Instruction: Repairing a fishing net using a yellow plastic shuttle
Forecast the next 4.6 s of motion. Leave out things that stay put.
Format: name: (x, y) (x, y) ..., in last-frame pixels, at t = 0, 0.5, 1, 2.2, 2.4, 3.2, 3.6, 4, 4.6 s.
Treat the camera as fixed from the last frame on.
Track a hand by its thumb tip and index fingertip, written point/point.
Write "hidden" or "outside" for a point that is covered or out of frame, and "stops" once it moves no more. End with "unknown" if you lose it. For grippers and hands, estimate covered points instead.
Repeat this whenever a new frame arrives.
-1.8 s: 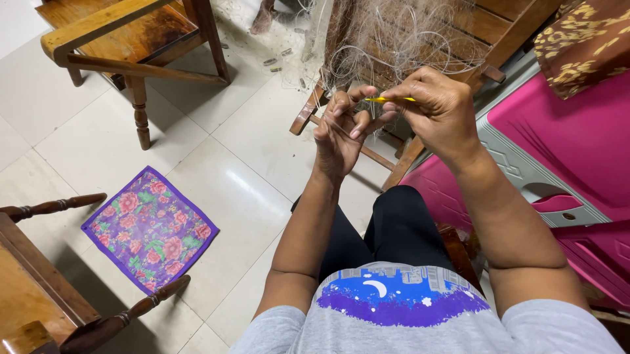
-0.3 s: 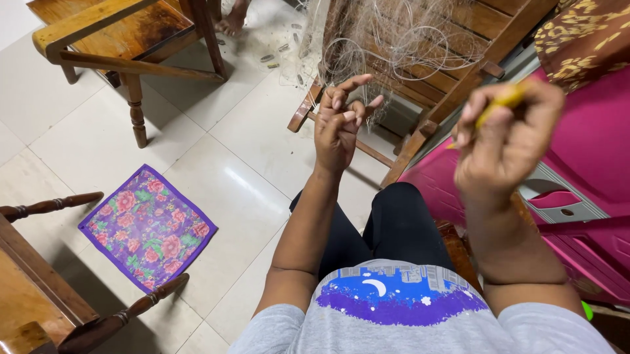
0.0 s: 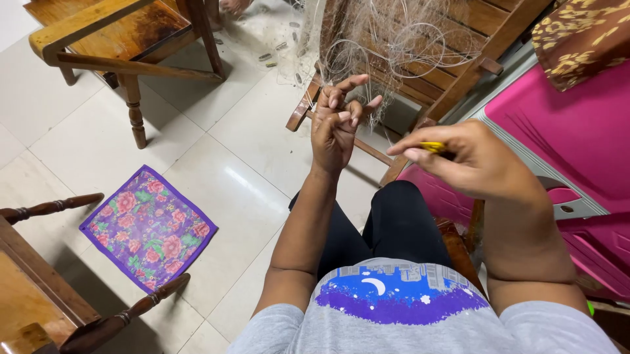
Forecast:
yellow plastic netting shuttle: (434, 148) (455, 113) (461, 95) (464, 84) (458, 84) (448, 100) (439, 97) (444, 57) (430, 64)
translucent nylon fishing net: (389, 41) (393, 37) (397, 31) (392, 37) (389, 40) (393, 36) (395, 35) (389, 32) (387, 31)
left hand: (348, 113)/(334, 109) (363, 90)/(339, 102) (341, 76)/(346, 85) (344, 93)/(346, 100) (343, 97)/(346, 107) (361, 93)/(341, 111) (358, 94)/(342, 121) (360, 88)/(345, 116) (369, 90)/(352, 116)
right hand: (411, 151)/(393, 145) (410, 101)/(395, 103) (419, 84)/(400, 88) (425, 71)/(408, 75) (419, 72)/(403, 77) (410, 89)/(393, 88) (400, 90)/(381, 82) (413, 49)/(396, 35) (402, 58)/(409, 49)

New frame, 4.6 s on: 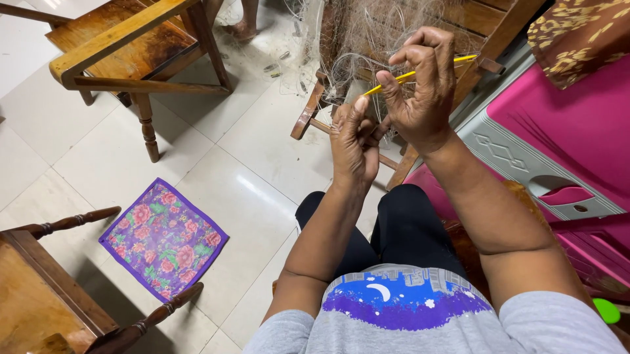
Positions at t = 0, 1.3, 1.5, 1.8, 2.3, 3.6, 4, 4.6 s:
yellow plastic netting shuttle: (415, 75) (449, 151) (479, 143) (424, 181) (468, 185) (601, 28) (525, 45) (319, 254)
translucent nylon fishing net: (376, 43) (384, 46) (383, 45) (384, 51) (387, 48) (410, 42) stops
left hand: (363, 101)/(347, 126) (362, 93)/(344, 115) (362, 93)/(344, 118) (364, 94)/(345, 119) (346, 100)/(353, 112) (449, 133)/(447, 135) (445, 133)/(443, 135) (445, 126)/(423, 123)
right hand: (386, 71)/(395, 61) (453, 156)/(463, 151) (468, 143)/(466, 137) (405, 174)/(397, 164) (440, 163)/(431, 161) (561, 29)/(563, 51) (491, 56)/(497, 66) (323, 245)/(324, 246)

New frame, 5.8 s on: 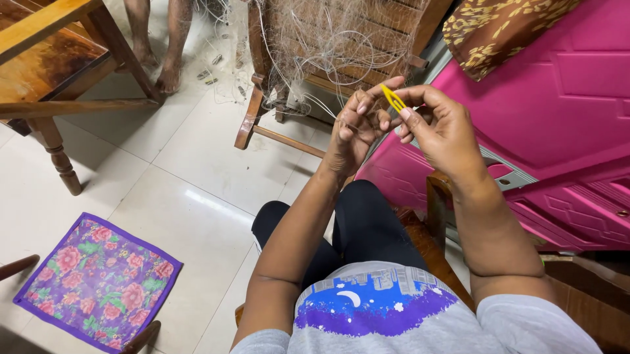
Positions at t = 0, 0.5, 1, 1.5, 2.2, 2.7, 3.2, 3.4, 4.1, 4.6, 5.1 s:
yellow plastic netting shuttle: (396, 101) (386, 109) (382, 205) (402, 161) (385, 204) (386, 203) (415, 225) (430, 227) (354, 205) stops
translucent nylon fishing net: (337, 45) (339, 44) (333, 44) (331, 44) (331, 48) (334, 48) (326, 42) (327, 41) (317, 41) (313, 36) (312, 39)
left hand: (340, 131)/(362, 110) (311, 102)/(365, 106) (361, 110)/(354, 105) (376, 104)/(353, 108) (357, 113)/(347, 112) (360, 114)/(348, 114) (342, 98)/(329, 105) (355, 98)/(338, 86) (344, 97)/(339, 85) (328, 106)/(320, 102) (344, 108)/(338, 101)
right hand: (401, 108)/(396, 92) (387, 111)/(387, 92) (367, 253)/(369, 255) (385, 160)/(382, 135) (359, 200)/(338, 181) (356, 204)/(345, 192) (387, 224)/(367, 215) (401, 227)/(383, 217) (317, 213)/(308, 202) (322, 212)/(312, 204) (319, 217)/(307, 206)

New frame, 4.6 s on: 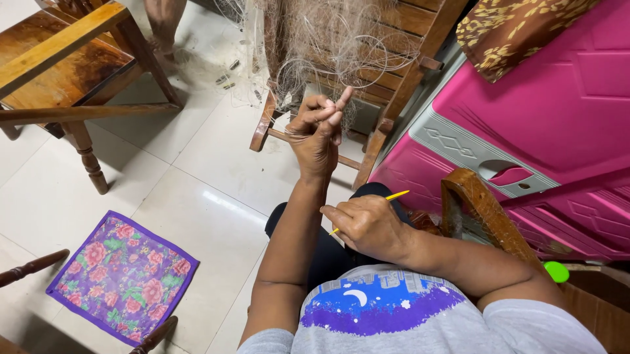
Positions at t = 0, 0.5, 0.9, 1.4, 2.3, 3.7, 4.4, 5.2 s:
yellow plastic netting shuttle: (370, 209) (368, 212) (360, 206) (384, 207) (415, 55) (423, 161) (422, 215) (405, 207)
translucent nylon fishing net: (325, 43) (323, 46) (332, 46) (333, 40) (334, 37) (335, 44) stops
left hand: (339, 112)/(331, 108) (355, 114)/(350, 107) (365, 108)/(359, 77) (357, 93)/(361, 87) (344, 85)/(371, 92) (341, 84)/(367, 91) (341, 87)/(368, 87) (335, 87)/(363, 88)
right hand: (333, 217)/(323, 208) (330, 222)/(318, 211) (321, 216)/(309, 204) (347, 227)/(326, 209) (384, 59)/(391, 55) (396, 165)/(393, 141) (381, 216)/(373, 217) (361, 207)/(349, 204)

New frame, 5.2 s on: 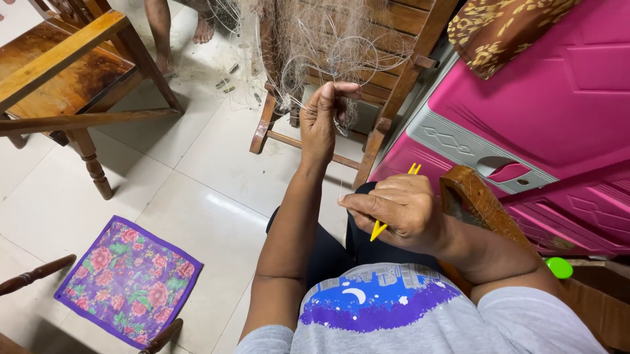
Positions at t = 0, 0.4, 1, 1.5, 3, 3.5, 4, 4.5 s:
yellow plastic netting shuttle: (395, 203) (390, 203) (419, 147) (413, 68) (434, 133) (448, 205) (445, 178) (447, 169)
left hand: (326, 87)/(354, 87) (326, 84)/(351, 76) (342, 86)/(353, 79) (336, 83)/(360, 83) (346, 84)/(367, 82) (342, 85)/(364, 84) (302, 97)/(321, 84) (281, 99)/(309, 105)
right hand: (351, 204)/(340, 201) (346, 207)/(338, 208) (370, 193)/(350, 126) (383, 57)/(384, 37) (406, 138)/(395, 131) (401, 196)/(389, 196) (411, 169)/(402, 167) (422, 163)/(414, 161)

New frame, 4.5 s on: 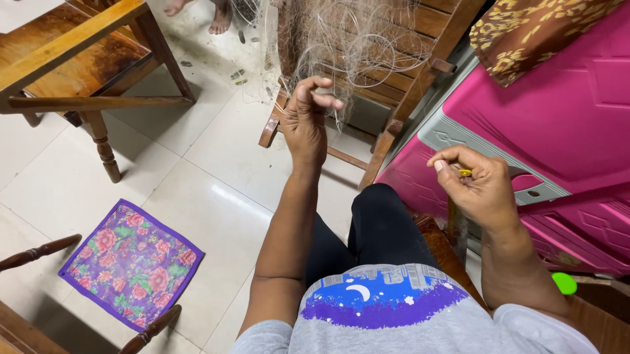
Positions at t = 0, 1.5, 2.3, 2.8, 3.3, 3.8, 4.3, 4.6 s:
yellow plastic netting shuttle: (464, 173) (447, 171) (443, 170) (425, 177) (333, 58) (280, 64) (286, 64) (289, 63)
translucent nylon fishing net: (343, 43) (346, 41) (342, 40) (342, 41) (313, 48) (307, 75) (315, 83) (316, 86)
left hand: (300, 91)/(327, 99) (315, 92)/(311, 80) (291, 107)/(292, 109) (267, 114)/(275, 112) (264, 95)/(268, 92) (261, 97)/(272, 104) (262, 96)/(271, 103) (260, 96)/(276, 112)
right hand: (438, 166)/(430, 163) (422, 165)/(415, 165) (423, 163)/(417, 163) (399, 167)/(389, 165) (371, 55)/(330, 48) (299, 33)/(308, 49) (305, 70)/(288, 75) (301, 76)/(293, 86)

